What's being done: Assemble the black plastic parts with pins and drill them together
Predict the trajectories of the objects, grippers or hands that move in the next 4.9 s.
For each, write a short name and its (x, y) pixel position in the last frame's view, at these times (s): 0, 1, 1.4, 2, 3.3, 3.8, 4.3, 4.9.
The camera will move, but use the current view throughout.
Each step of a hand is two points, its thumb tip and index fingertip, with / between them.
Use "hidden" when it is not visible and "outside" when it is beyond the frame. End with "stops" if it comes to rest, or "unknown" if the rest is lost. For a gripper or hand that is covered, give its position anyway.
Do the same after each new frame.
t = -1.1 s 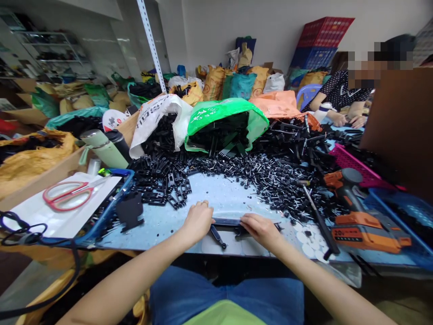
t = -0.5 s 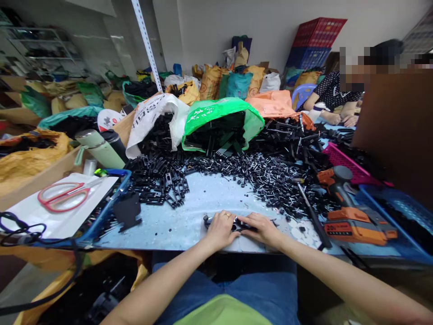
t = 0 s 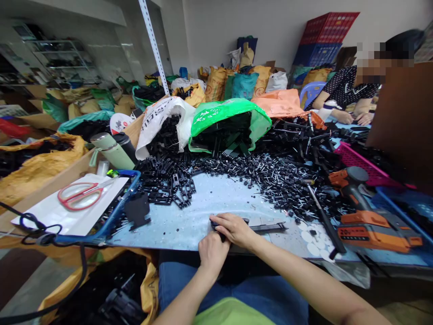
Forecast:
black plastic folding stand assembly: (238, 225) (252, 257) (241, 205) (216, 182) stops
long black plastic base bar: hidden hidden hidden hidden (238, 215) (237, 214) (230, 215) (235, 225)
left hand: (224, 234)/(219, 239) (242, 233)/(238, 243) (238, 211)/(236, 193) (184, 166)/(188, 166) (221, 205)/(223, 196) (225, 203)/(227, 193) (226, 216)/(225, 202) (220, 218)/(221, 216)
right hand: (218, 229)/(210, 218) (269, 240)/(269, 253) (234, 181)/(232, 178) (242, 148)/(247, 143) (234, 200)/(228, 193) (230, 211)/(228, 194) (275, 162)/(272, 162) (225, 199)/(223, 197)

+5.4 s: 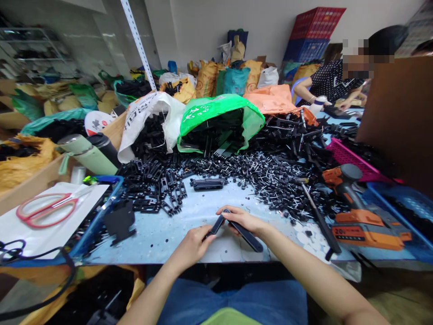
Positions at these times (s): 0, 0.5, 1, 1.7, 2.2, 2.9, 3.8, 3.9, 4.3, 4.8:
long black plastic base bar: (244, 234) (245, 232) (258, 220) (260, 212) (260, 212) (260, 212) (254, 211) (253, 210) (240, 223) (232, 214)
short black plastic link: (216, 226) (211, 218) (197, 223) (243, 219) (404, 204) hidden hidden hidden hidden hidden
short black plastic link: hidden hidden hidden hidden (180, 196) (212, 221) (222, 221) (223, 226) (220, 216) (218, 208)
left hand: (214, 237)/(219, 231) (206, 224)/(208, 218) (185, 231)/(186, 228) (228, 243)/(228, 225) (187, 197)/(184, 190) (208, 220)/(211, 224) (223, 225)/(221, 217) (222, 228)/(224, 220) (222, 219)/(225, 207) (220, 211)/(221, 200)
right hand: (224, 214)/(218, 214) (226, 217)/(217, 210) (247, 223)/(241, 200) (256, 219)/(254, 215) (386, 196)/(392, 193) (217, 215)/(215, 220) (251, 208)/(254, 198) (248, 209)/(249, 198) (236, 216)/(229, 202) (227, 218)/(223, 200)

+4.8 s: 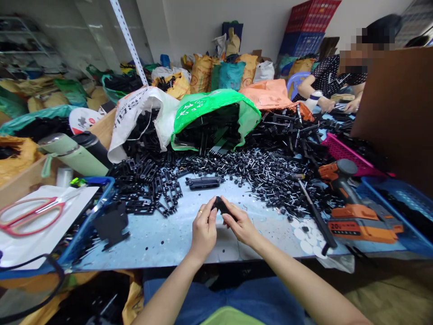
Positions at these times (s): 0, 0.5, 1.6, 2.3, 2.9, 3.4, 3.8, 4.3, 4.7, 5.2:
long black plastic base bar: (228, 214) (224, 221) (210, 227) (206, 231) (214, 223) (214, 221) (214, 220) (214, 220) (215, 220) (219, 223)
short black plastic link: (214, 208) hidden (205, 250) (206, 244) (208, 239) (208, 239) (207, 236) (206, 237) (209, 237) hidden
black plastic clamp arm: hidden hidden (246, 212) (243, 235) (241, 226) (246, 225) (246, 225) (241, 226) (245, 224) (249, 224)
left hand: (216, 211)/(217, 199) (218, 222)/(231, 216) (227, 227)/(229, 219) (233, 245)/(228, 226) (229, 206)/(225, 194) (210, 173)/(208, 174) (194, 219)/(194, 223) (196, 219)/(199, 217) (197, 225)/(200, 217) (233, 236)/(227, 218)
right hand: (223, 218)/(219, 200) (282, 155)/(282, 153) (249, 216)/(248, 215) (238, 240)/(243, 235) (239, 231)/(242, 227) (241, 185)/(241, 184) (241, 200)/(239, 198) (233, 213)/(229, 210) (236, 224)/(229, 214) (238, 232)/(231, 218)

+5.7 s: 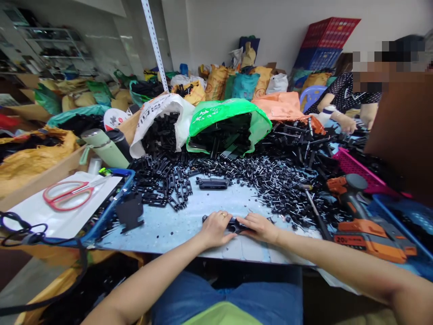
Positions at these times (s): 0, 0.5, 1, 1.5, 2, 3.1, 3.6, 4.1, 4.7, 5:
long black plastic base bar: (225, 223) (237, 270) (218, 209) (211, 194) stops
black plastic clamp arm: (253, 227) (262, 276) hidden hidden hidden hidden hidden hidden hidden hidden
long black plastic base bar: hidden hidden hidden (218, 154) (230, 212) (232, 216) (229, 216) (229, 215) (231, 224) (231, 228)
short black plastic link: hidden hidden hidden hidden (180, 185) (217, 219) (214, 224) (214, 223) (222, 246) (220, 248)
black plastic clamp arm: hidden hidden hidden hidden hidden hidden hidden (268, 158) (282, 193) (239, 240)
left hand: (237, 238)/(233, 220) (230, 249)/(233, 259) (228, 216)/(227, 202) (162, 172)/(161, 170) (187, 184)/(181, 185) (221, 218)/(215, 205) (212, 232)/(214, 224) (210, 233)/(213, 227) (229, 226)/(236, 217) (225, 206)/(226, 206)
right hand: (244, 234)/(237, 220) (265, 273)/(256, 269) (233, 167)/(231, 164) (227, 160)/(222, 155) (231, 219)/(226, 206) (239, 191)/(235, 184) (252, 146)/(258, 135) (267, 162)/(265, 157) (284, 194)/(273, 184) (248, 254)/(237, 245)

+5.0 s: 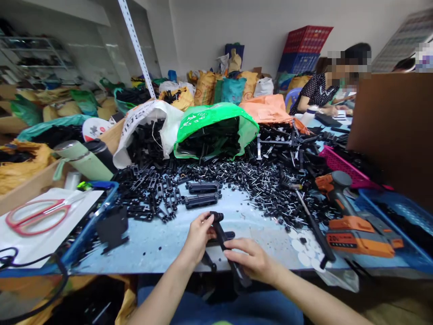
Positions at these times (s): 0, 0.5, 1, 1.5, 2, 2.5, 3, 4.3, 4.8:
long black plastic base bar: (220, 237) (220, 237) (212, 241) (223, 233) (226, 235) (221, 233) (221, 233) (223, 237) (228, 252)
short black plastic link: (208, 260) (211, 262) (214, 257) (216, 253) (216, 253) (212, 248) (212, 249) hidden hidden
black plastic clamp arm: (229, 249) (256, 239) (245, 246) (252, 240) (255, 240) (255, 240) (250, 240) (256, 240) (246, 256)
left hand: (212, 213)/(215, 212) (227, 230)/(229, 218) (237, 255)/(230, 237) (247, 217)/(245, 207) (236, 201)/(240, 197) (202, 229)/(201, 224) (201, 231)/(203, 226) (243, 251)/(236, 228) (228, 243)/(221, 245)
right hand: (237, 264)/(225, 255) (255, 247)/(252, 239) (248, 252)/(251, 245) (255, 244)/(259, 238) (262, 209)/(260, 208) (257, 210)/(254, 205) (242, 228)/(243, 229) (245, 245)/(239, 229) (248, 256)/(256, 250)

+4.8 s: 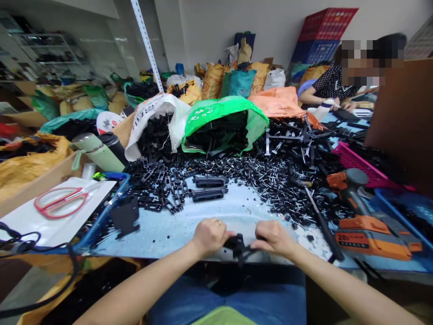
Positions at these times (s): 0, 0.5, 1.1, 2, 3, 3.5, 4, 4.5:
long black plastic base bar: (233, 244) (226, 222) (209, 198) stops
long black plastic base bar: hidden hidden (212, 149) (237, 220) (234, 214) (233, 232) (224, 225) (220, 226)
short black plastic link: hidden hidden hidden (218, 209) (223, 207) (215, 223) (216, 245) hidden
left hand: (235, 235)/(227, 237) (226, 238)/(226, 212) (189, 172)/(192, 171) (220, 212)/(222, 204) (224, 207)/(226, 194) (224, 225)/(228, 209) (222, 227)/(226, 218) (235, 230)/(239, 221)
right hand: (254, 248)/(261, 244) (220, 195)/(219, 187) (214, 153)/(211, 146) (232, 204)/(228, 201) (231, 213)/(230, 195) (254, 196)/(251, 186) unknown

